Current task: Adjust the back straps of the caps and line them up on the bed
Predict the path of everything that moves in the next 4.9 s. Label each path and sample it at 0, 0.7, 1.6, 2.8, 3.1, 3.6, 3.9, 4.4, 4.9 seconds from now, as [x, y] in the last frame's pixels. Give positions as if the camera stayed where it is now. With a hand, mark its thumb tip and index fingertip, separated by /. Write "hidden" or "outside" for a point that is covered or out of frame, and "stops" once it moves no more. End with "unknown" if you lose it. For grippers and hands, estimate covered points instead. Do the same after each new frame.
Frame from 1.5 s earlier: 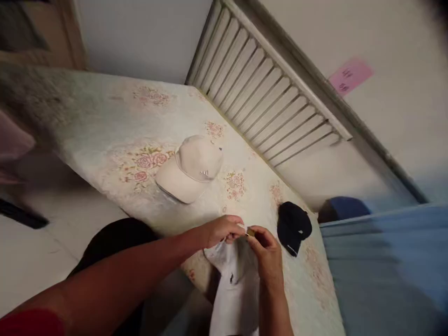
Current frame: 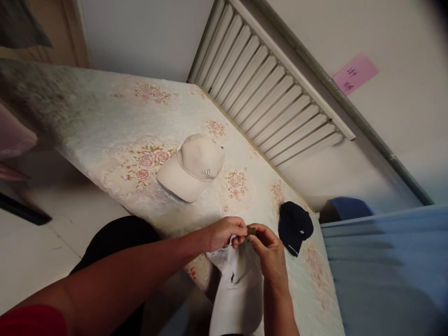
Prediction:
white baseball cap: [237, 281] [237, 282] [235, 283] [231, 277] [223, 277] [227, 269] [230, 271] [236, 270] [235, 271]
left hand: [247, 233]/[244, 234] [246, 234]/[243, 231] [250, 242]/[251, 234] [242, 228]/[244, 225] [244, 228]/[244, 225] [233, 235]/[234, 215] [227, 231]/[228, 226] [225, 227]/[229, 223] [234, 231]/[239, 220]
right hand: [250, 235]/[250, 230] [248, 236]/[249, 230] [254, 237]/[251, 234] [262, 246]/[263, 247] [227, 249]/[227, 240] [259, 232]/[250, 229] [259, 239]/[261, 233] [270, 245]/[274, 235] [264, 243]/[268, 235]

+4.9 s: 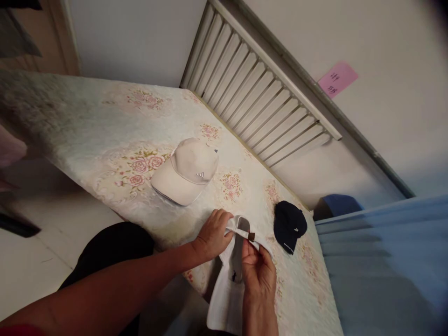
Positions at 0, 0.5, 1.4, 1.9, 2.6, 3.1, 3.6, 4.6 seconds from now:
white baseball cap: [231, 272] [226, 275] [227, 277] [226, 278] [225, 279] [230, 281] stops
left hand: [229, 232]/[234, 221] [236, 235]/[239, 232] [240, 240]/[243, 241] [240, 240]/[245, 240] [237, 236]/[240, 235] stops
right hand: [259, 242]/[263, 234] [248, 240]/[253, 231] unknown

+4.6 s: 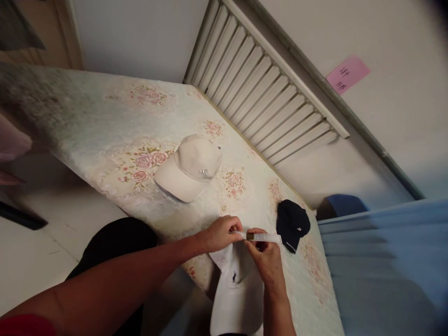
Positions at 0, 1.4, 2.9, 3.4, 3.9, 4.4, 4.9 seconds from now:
white baseball cap: [236, 278] [225, 271] stops
left hand: [240, 237]/[241, 235] [226, 227]/[225, 229] [226, 227]/[228, 227] stops
right hand: [245, 239]/[248, 233] [259, 232]/[247, 228] [256, 228]/[257, 229] unknown

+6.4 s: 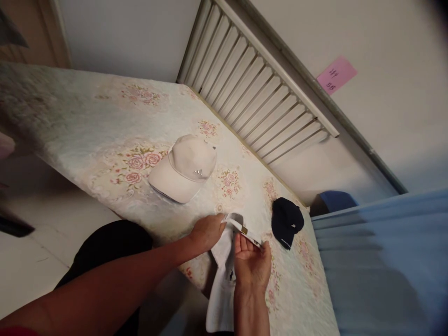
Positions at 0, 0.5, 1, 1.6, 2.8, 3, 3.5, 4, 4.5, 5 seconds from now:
white baseball cap: [225, 265] [241, 260] [240, 240] [245, 243] [256, 272] [258, 273] [255, 270] stops
right hand: [264, 238]/[258, 233] [280, 240]/[274, 234] [256, 238]/[254, 237] [252, 246]/[250, 233] [240, 275]/[240, 255] [240, 277]/[239, 258] [238, 279]/[238, 258] [236, 281]/[234, 263] [230, 278]/[232, 262] [241, 283]/[237, 263]

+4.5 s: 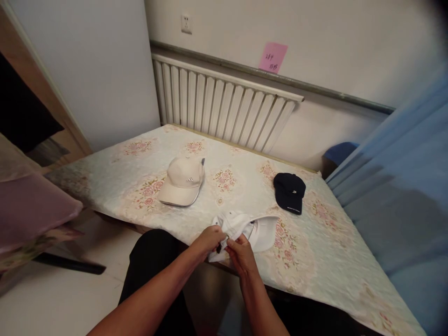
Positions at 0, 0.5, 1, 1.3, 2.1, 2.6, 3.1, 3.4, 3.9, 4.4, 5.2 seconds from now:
white baseball cap: [242, 230] [243, 229] [244, 228] [244, 228] [246, 228] [247, 229] [247, 227] [249, 223] [239, 221] [247, 215] [259, 226]
left hand: [227, 236]/[222, 238] [228, 236]/[222, 237] [224, 240]/[224, 242] [221, 242]/[225, 241] [224, 241]/[227, 237] [220, 237]/[223, 223] [221, 237]/[224, 223] [227, 240]/[232, 224] [239, 229]/[249, 226] [235, 210]/[243, 208] [249, 223]/[252, 219]
right hand: [227, 240]/[229, 231] [233, 239]/[230, 229] [230, 238]/[231, 229] [229, 237]/[230, 229] [228, 230]/[229, 239] [226, 229]/[226, 235] [230, 223]/[233, 227] [240, 219]/[243, 220] [251, 217]/[250, 216] [267, 218]/[263, 212] [270, 227]/[264, 220]

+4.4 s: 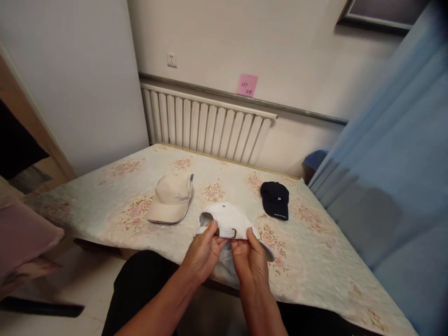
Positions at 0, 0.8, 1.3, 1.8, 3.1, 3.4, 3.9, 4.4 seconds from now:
white baseball cap: [230, 224] [243, 233] [242, 233] [249, 231] [251, 234] [250, 236] stops
left hand: [218, 220]/[225, 217] [233, 232]/[235, 228] [239, 233]/[241, 230] [237, 234]/[240, 229] [235, 235]/[237, 228] [238, 239]/[243, 233] [235, 238]/[239, 233] [235, 239]/[238, 234]
right hand: [248, 225]/[245, 220] [252, 233]/[247, 228] [253, 236]/[244, 229] [275, 233]/[264, 221] [265, 236]/[266, 225] [260, 241]/[260, 230] [250, 243]/[260, 230] [245, 245]/[254, 230]

